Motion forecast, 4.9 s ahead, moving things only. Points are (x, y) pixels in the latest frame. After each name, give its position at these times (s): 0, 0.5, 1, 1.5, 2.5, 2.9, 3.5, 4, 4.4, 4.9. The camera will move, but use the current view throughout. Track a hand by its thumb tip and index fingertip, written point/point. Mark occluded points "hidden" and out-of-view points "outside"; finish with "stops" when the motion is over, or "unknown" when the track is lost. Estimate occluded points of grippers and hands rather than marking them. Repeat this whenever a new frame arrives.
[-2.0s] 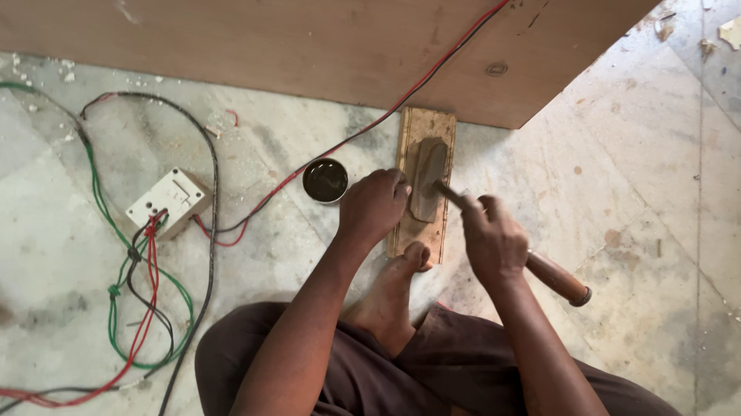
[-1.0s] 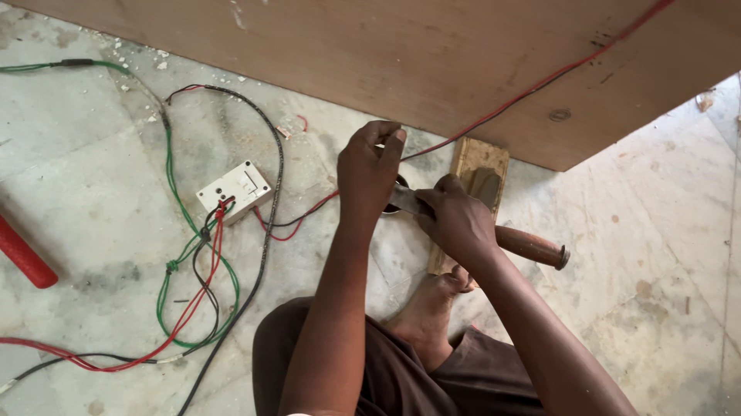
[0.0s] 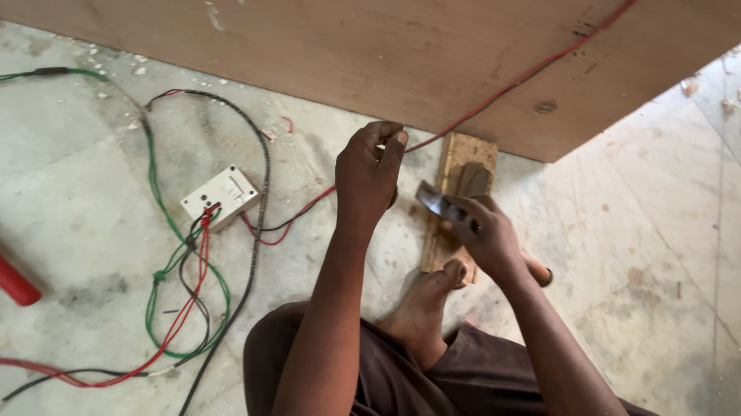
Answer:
wood-handled chisel: (485, 235) (574, 264) (565, 263) (559, 236) (559, 252) (559, 218) (549, 254) (552, 252) (553, 222) (554, 224)
left hand: (402, 135)/(399, 130) (458, 192)/(446, 187) (456, 190)/(446, 186) (455, 197)/(452, 190) (466, 258)/(460, 240) (477, 232)/(471, 200) (478, 258)/(463, 209) (486, 257)/(466, 211) (493, 234)/(483, 182) (497, 248)/(478, 178)
right hand: (449, 226)/(453, 196) (514, 235)/(529, 211) (514, 229)/(519, 212) (492, 217)/(494, 196) (481, 233)/(474, 213) (486, 196)/(489, 190) (482, 219)/(478, 209) (485, 217)/(483, 208) (493, 195)/(491, 192) (488, 198)/(485, 191)

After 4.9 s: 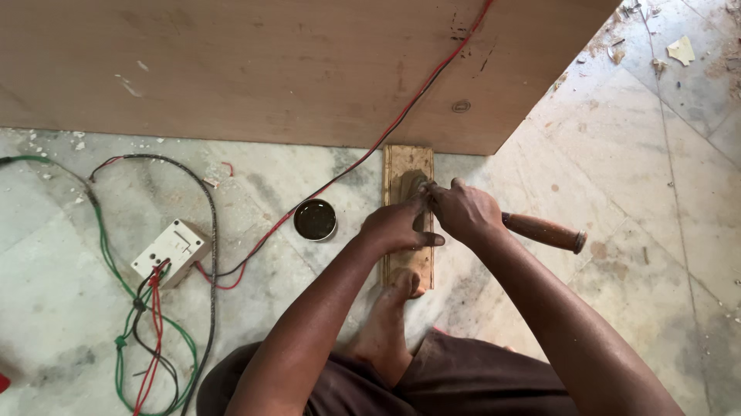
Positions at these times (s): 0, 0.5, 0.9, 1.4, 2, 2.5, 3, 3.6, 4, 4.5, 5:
wood-handled chisel: (501, 218) (499, 231) (500, 251) (503, 249) (501, 223) (500, 222) (499, 228) (507, 215) (501, 228) (498, 235) (503, 245)
left hand: (445, 251)/(423, 187) (447, 260)/(426, 195) (447, 275)/(424, 208) (446, 276)/(424, 207) (453, 250)/(430, 186) (450, 252)/(426, 190) (455, 255)/(423, 198) (457, 248)/(434, 188) (443, 268)/(423, 205) (437, 271)/(420, 206) (437, 287)/(420, 219)
right hand: (433, 204)/(433, 198) (438, 211)/(437, 203) (437, 225)/(436, 208) (442, 225)/(439, 216) (439, 204)/(438, 194) (437, 204)/(438, 198) (439, 216)/(433, 199) (442, 198)/(442, 191) (439, 215)/(430, 199) (434, 221)/(432, 216) (432, 230)/(430, 224)

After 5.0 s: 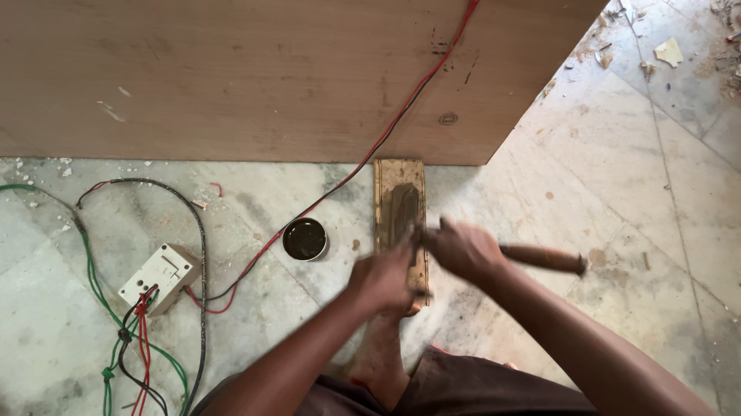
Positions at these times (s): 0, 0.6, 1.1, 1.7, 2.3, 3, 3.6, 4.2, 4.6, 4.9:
wood-handled chisel: (498, 250) (496, 232) (499, 247) (495, 227) (496, 217) (499, 249) (507, 268) (505, 274) (504, 262) (495, 243)
left hand: (431, 296)/(412, 226) (436, 272)/(416, 207) (432, 289)/(411, 219) (430, 262)/(415, 204) (441, 255)/(417, 187) (439, 297)/(415, 230) (438, 318)/(422, 234) (431, 326)/(414, 243) (435, 310)/(417, 230) (431, 284)/(415, 214)
right hand: (425, 237)/(423, 231) (426, 221)/(427, 214) (435, 238)/(429, 231) (435, 213)/(429, 203) (429, 206)/(428, 194) (424, 244)/(422, 232) (430, 258)/(430, 251) (431, 258)/(425, 243) (434, 247)/(429, 240) (425, 225)/(425, 213)

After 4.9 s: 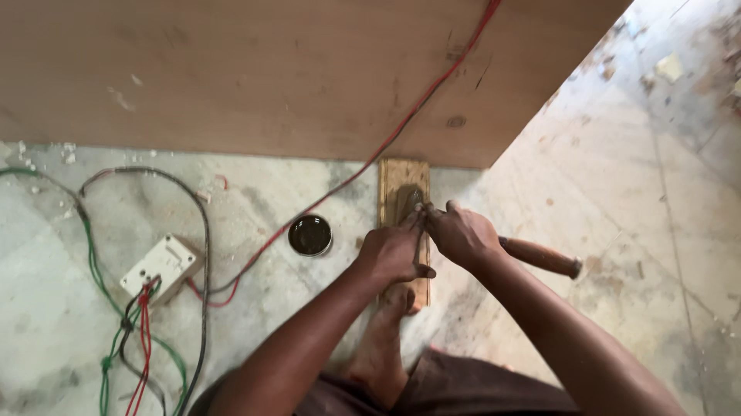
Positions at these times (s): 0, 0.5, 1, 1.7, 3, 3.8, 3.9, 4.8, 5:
wood-handled chisel: (498, 240) (499, 231) (500, 277) (507, 252) (504, 269) (495, 296) (488, 303) (508, 260) (516, 275)
left hand: (434, 279)/(420, 210) (435, 264)/(422, 207) (434, 320)/(413, 245) (431, 299)/(422, 225) (455, 301)/(425, 226) (453, 254)/(447, 241) (461, 260)/(455, 253) (359, 189)/(358, 191) (337, 178)/(338, 178)
right hand: (431, 221)/(430, 209) (428, 212)/(429, 199) (426, 261)/(431, 254) (436, 235)/(437, 233) (437, 251)/(433, 244) (508, 233)/(473, 247) (496, 244)/(463, 259) (474, 240)/(477, 229) (468, 259)/(475, 238)

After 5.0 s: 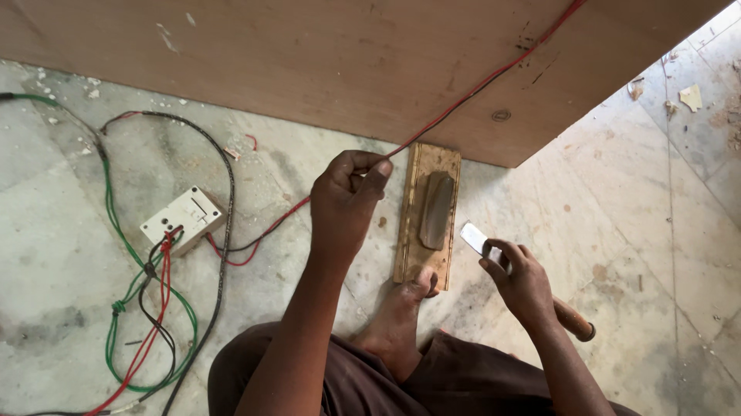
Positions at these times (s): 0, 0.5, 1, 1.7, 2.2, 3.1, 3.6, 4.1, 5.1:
wood-handled chisel: (528, 282) (538, 266) (555, 274) (433, 208) (439, 235) (526, 285) (516, 284) (520, 269) (532, 246)
left hand: (387, 163)/(385, 163) (409, 183)/(405, 183) (374, 164)/(374, 163) (331, 143)/(338, 142) (342, 147)/(349, 149) (431, 202)/(421, 202) (432, 206)/(420, 206) (441, 221)/(433, 212) (469, 276)/(447, 242)
right hand: (483, 261)/(491, 241) (478, 263)/(474, 244) (484, 271)/(479, 250) (375, 226)/(379, 220) (400, 239)/(394, 209) (474, 265)/(477, 240) (470, 265)/(469, 241) (473, 254)/(469, 222) (461, 241)/(447, 223)

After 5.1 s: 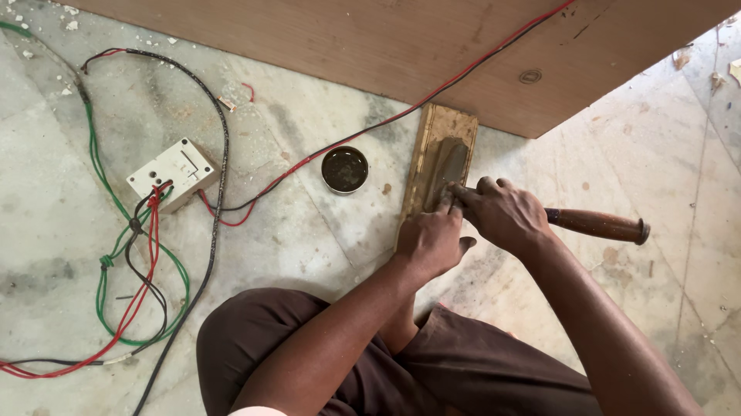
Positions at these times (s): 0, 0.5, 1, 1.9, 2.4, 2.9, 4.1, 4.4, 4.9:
wood-handled chisel: (545, 215) (539, 205) (535, 205) (524, 230) (526, 231) (532, 236) (534, 199) (523, 249) (508, 221)
left hand: (473, 244)/(452, 206) (467, 225)/(453, 177) (465, 222)/(452, 167) (445, 252)/(438, 192) (454, 246)/(443, 181) (451, 255)/(442, 194) (461, 217)/(450, 167) (444, 264)/(433, 201) (441, 240)/(422, 213)
right hand: (469, 207)/(454, 186) (466, 184)/(457, 165) (463, 181)/(454, 166) (454, 194)/(449, 180) (458, 200)/(449, 179) (457, 200)/(453, 190) (462, 168)/(461, 159) (447, 216)/(445, 202) (427, 187)/(418, 168)

